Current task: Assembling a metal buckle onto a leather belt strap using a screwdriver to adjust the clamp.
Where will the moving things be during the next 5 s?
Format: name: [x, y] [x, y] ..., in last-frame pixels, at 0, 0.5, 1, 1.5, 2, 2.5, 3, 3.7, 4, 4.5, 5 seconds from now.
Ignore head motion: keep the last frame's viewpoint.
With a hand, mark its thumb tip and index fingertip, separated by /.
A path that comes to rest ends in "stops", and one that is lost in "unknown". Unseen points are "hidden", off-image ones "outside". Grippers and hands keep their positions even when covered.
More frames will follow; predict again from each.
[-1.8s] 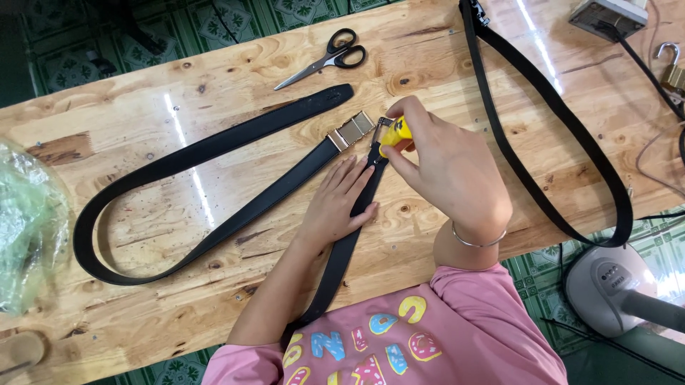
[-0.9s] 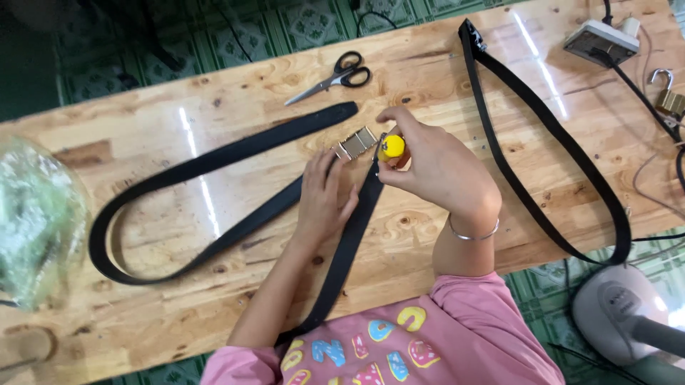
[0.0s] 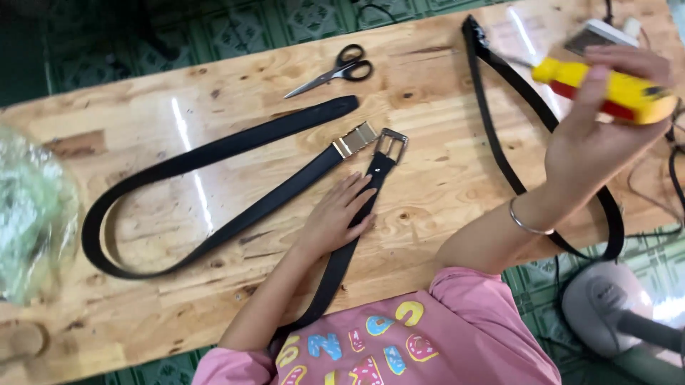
yellow and red screwdriver: [583, 83] [525, 66] [506, 76] [530, 57] [411, 110] [354, 138] [328, 173] [344, 152] [354, 164] [302, 155] [273, 228]
black belt with black buckle: [601, 192] [601, 192] [595, 156] [617, 151] [458, 120] [386, 117] [395, 114] [316, 110] [311, 102] [291, 106] [263, 119]
left hand: [374, 215]/[374, 192] [373, 214]/[374, 190] [373, 213]/[374, 189] [369, 210]/[371, 186] [318, 183]/[337, 172] [299, 183]/[331, 181] [335, 202]/[353, 205] [192, 162]/[202, 138] [208, 160]/[221, 144] [200, 166]/[205, 148] [206, 163]/[209, 146]
right hand: [597, 62]/[607, 62] [511, 78]/[519, 63] [492, 84]/[509, 72] [489, 51]/[516, 70] [376, 135]/[383, 122] [328, 162]/[339, 159] [314, 193]/[317, 179] [337, 163]/[322, 148] [327, 161]/[328, 156] [314, 159]/[299, 148] [283, 243]/[259, 240]

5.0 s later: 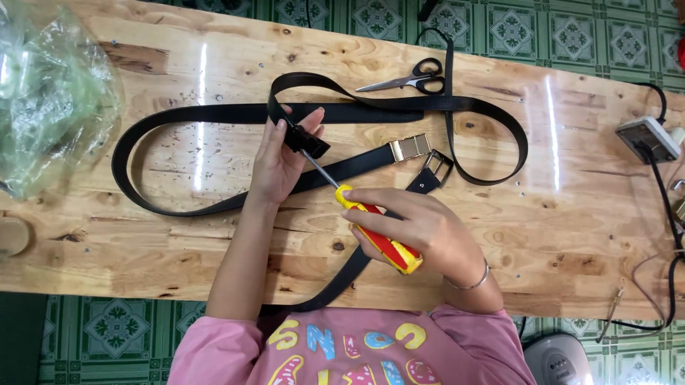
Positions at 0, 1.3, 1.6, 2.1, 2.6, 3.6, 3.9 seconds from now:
yellow and red screwdriver: [359, 211] [371, 208] [372, 224] [371, 228] [370, 230] [364, 233] [362, 232]
black belt with black buckle: [391, 104] [403, 99] [413, 96] stops
left hand: [281, 123]/[288, 108] [311, 139]/[336, 128] [328, 153]/[355, 147] [319, 155]/[354, 162] [320, 157]/[351, 163] [311, 160]/[349, 173] [311, 159]/[348, 171]
right hand: [361, 228]/[345, 217] [368, 223]/[377, 206] [372, 244]/[377, 226] [369, 245]/[375, 227] [369, 247]/[374, 229] [363, 249]/[367, 227] [359, 248]/[364, 227]

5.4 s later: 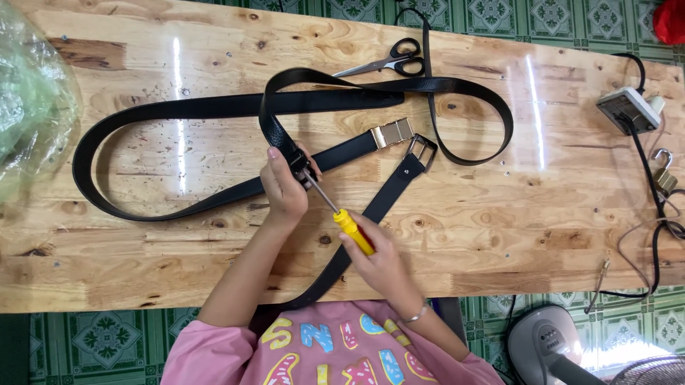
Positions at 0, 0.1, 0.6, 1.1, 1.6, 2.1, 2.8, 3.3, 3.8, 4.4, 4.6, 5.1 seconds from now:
yellow and red screwdriver: [342, 218] [349, 218] [376, 217] [382, 205] [382, 200] [401, 149] [350, 156] [375, 163] [471, 163] [511, 135] [509, 135] [652, 175]
black belt with black buckle: [385, 86] [385, 85] [391, 86] [393, 86] [391, 85] [387, 85] [396, 87] [406, 86] [435, 90] [490, 118] [489, 119] [454, 101]
left hand: [272, 152]/[314, 159] [275, 151]/[314, 159] [301, 157]/[318, 173] [302, 163]/[312, 182] [299, 157]/[315, 180] [284, 156]/[313, 173] [300, 158]/[329, 171] [315, 162]/[333, 126] [377, 209]/[382, 207] [418, 218]/[424, 222] [415, 217]/[417, 227] [395, 218]/[407, 194]
right hand: [342, 237]/[346, 212] [347, 237]/[350, 211] [377, 234]/[375, 208] [394, 227]/[389, 200] [399, 222]/[392, 195] [370, 165]/[377, 157] [317, 177]/[337, 160] [346, 181]/[361, 168] [435, 166]/[451, 165] [466, 143]/[490, 136] [465, 145]/[488, 140] [630, 149]/[679, 157]

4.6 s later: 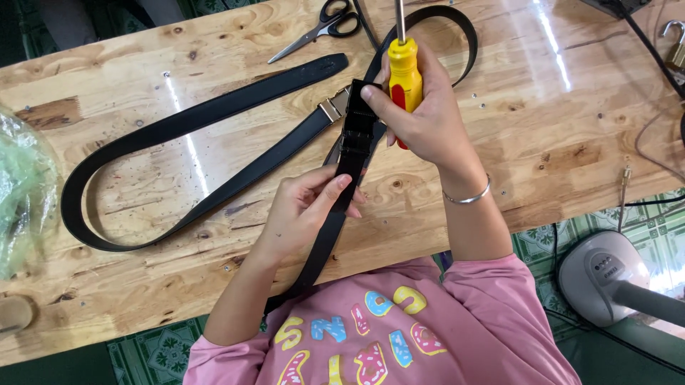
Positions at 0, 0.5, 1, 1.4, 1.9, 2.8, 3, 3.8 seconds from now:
yellow and red screwdriver: [404, 64] [618, 55] outside [662, 173] [666, 195] [472, 80] [433, 55] [385, 99]
black belt with black buckle: [381, 53] [384, 46] [482, 70] [484, 70] [484, 72] [456, 49] stops
left hand: [346, 179]/[357, 188] [343, 185]/[345, 158] [289, 160]/[314, 176] [296, 163]/[313, 153] [298, 166]/[311, 153] [336, 125]/[326, 96] [328, 122]/[331, 105] [321, 124]/[314, 105]
right hand: [363, 90]/[384, 77] [582, 34]/[647, 22] outside [660, 155]/outside [652, 183]/[661, 189] [469, 105]/[481, 68] [444, 76]/[464, 53] [394, 103]/[419, 92]

